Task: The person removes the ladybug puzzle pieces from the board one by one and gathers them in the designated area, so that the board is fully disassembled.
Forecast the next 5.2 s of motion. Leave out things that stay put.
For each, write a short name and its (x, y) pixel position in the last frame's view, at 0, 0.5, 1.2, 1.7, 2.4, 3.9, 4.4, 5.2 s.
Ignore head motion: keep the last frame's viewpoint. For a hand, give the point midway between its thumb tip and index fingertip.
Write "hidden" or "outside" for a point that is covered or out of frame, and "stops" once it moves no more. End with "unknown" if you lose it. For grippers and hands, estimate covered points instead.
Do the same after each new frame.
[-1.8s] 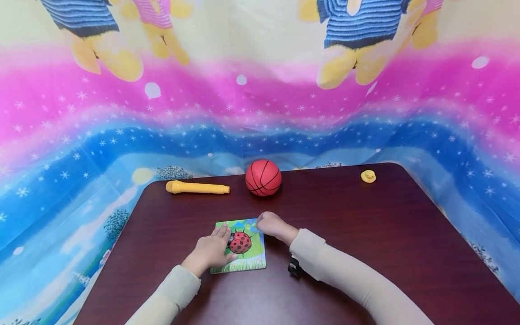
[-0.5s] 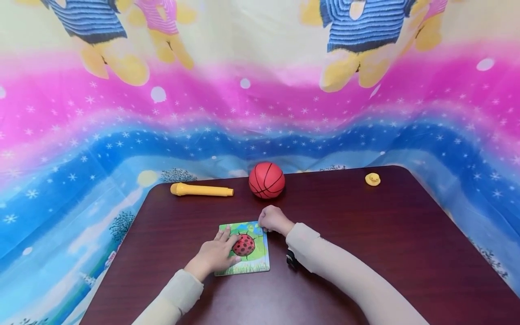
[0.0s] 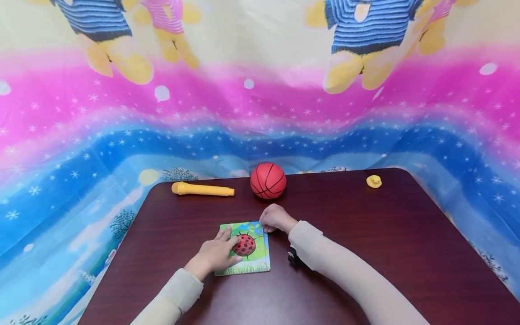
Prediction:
blue and green corner puzzle piece: (259, 229) (259, 229) (256, 229) (268, 221) (358, 214) (365, 216) stops
right hand: (263, 225) (266, 224) (261, 224) (273, 214) (365, 208) (298, 209) (329, 214) (370, 225)

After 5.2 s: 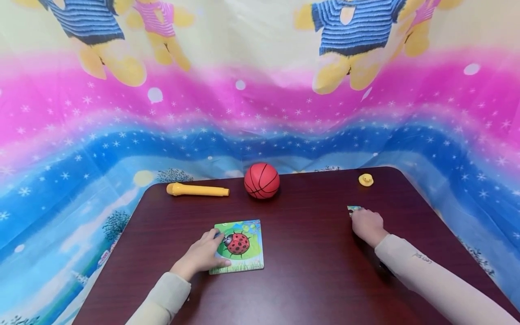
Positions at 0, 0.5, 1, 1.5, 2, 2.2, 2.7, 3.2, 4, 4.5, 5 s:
blue, green and red edge puzzle piece: (237, 228) (237, 228) (237, 228) (237, 228) (237, 228) (237, 228) (238, 229) (237, 229) (237, 228) (239, 223) (277, 208)
small red basketball: (262, 181) (262, 181) (260, 179) (273, 175) stops
right hand: (361, 223) (315, 194) (257, 180) (271, 174) (249, 216) (250, 232) (246, 237) (246, 232) (243, 229) (245, 219) (285, 206)

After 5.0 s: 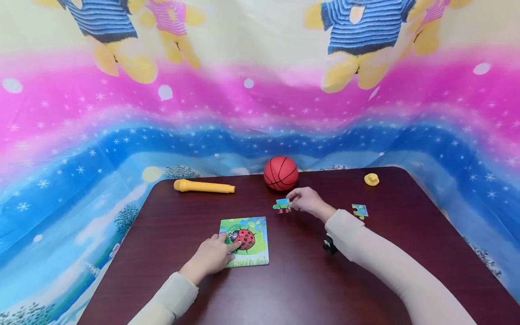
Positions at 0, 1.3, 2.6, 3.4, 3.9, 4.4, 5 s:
blue, green and red edge puzzle piece: (283, 205) (320, 204) stops
left hand: (240, 252) (241, 252) (239, 249) (228, 242) stops
right hand: (291, 203) (328, 201) (286, 209) (248, 231) (244, 234) (238, 238) (235, 226)

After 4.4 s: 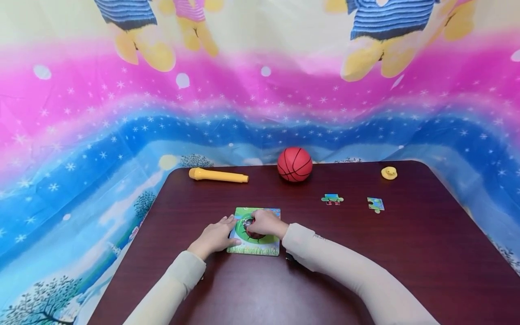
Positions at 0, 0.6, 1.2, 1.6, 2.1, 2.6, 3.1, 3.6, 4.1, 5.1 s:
green corner puzzle piece: (243, 215) (243, 214) (243, 214) (242, 214) (255, 206) (282, 197) (301, 196) (305, 196) (307, 199) hidden
right hand: (252, 228) (249, 216) (250, 211) (249, 212) (258, 203) (286, 194) (308, 195) (316, 195) (316, 195) (296, 211)

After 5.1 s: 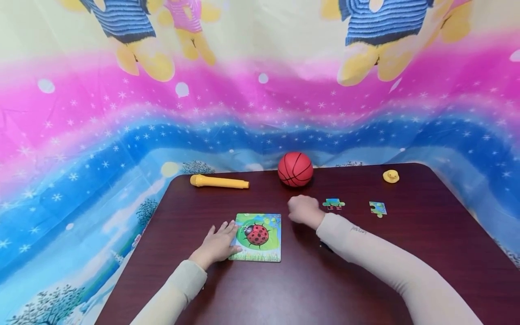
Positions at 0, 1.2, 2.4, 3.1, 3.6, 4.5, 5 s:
red spotted and green puzzle piece: (271, 236) (267, 236) (267, 233) (268, 232) (268, 229) (372, 228) (382, 234)
left hand: (243, 238) (252, 251) (259, 254) (259, 254) (258, 254) (261, 254) (264, 253)
right hand: (296, 216) (268, 239) (269, 231) (269, 230) (274, 224) (381, 222) (394, 226)

